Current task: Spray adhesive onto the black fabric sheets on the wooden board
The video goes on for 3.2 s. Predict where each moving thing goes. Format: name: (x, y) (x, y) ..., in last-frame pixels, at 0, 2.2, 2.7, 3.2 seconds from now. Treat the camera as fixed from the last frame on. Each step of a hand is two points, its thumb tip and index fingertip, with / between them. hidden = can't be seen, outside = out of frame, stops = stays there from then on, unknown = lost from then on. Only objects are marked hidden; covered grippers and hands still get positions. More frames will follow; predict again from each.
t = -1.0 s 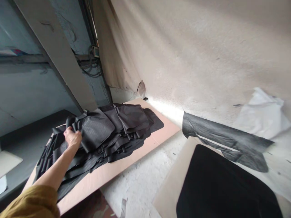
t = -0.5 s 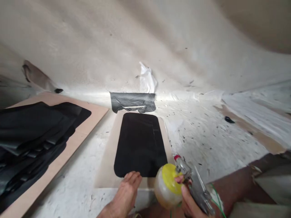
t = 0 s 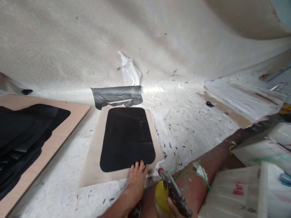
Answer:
spray gun with yellow-lidded cup: (170, 194) (177, 193) (174, 185) (171, 175)
left hand: (143, 178)/(148, 166) (137, 174)/(142, 165) (131, 163)/(135, 160) (129, 163)/(134, 161)
right hand: (170, 206)/(168, 191) (176, 193)/(172, 187) unknown

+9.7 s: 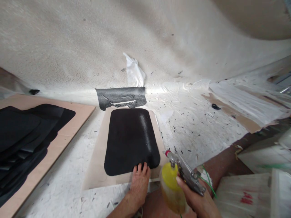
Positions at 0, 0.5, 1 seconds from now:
spray gun with yellow-lidded cup: (179, 179) (182, 190) (184, 199)
left hand: (147, 178)/(149, 168) (146, 178)/(150, 169) (133, 165)/(136, 163)

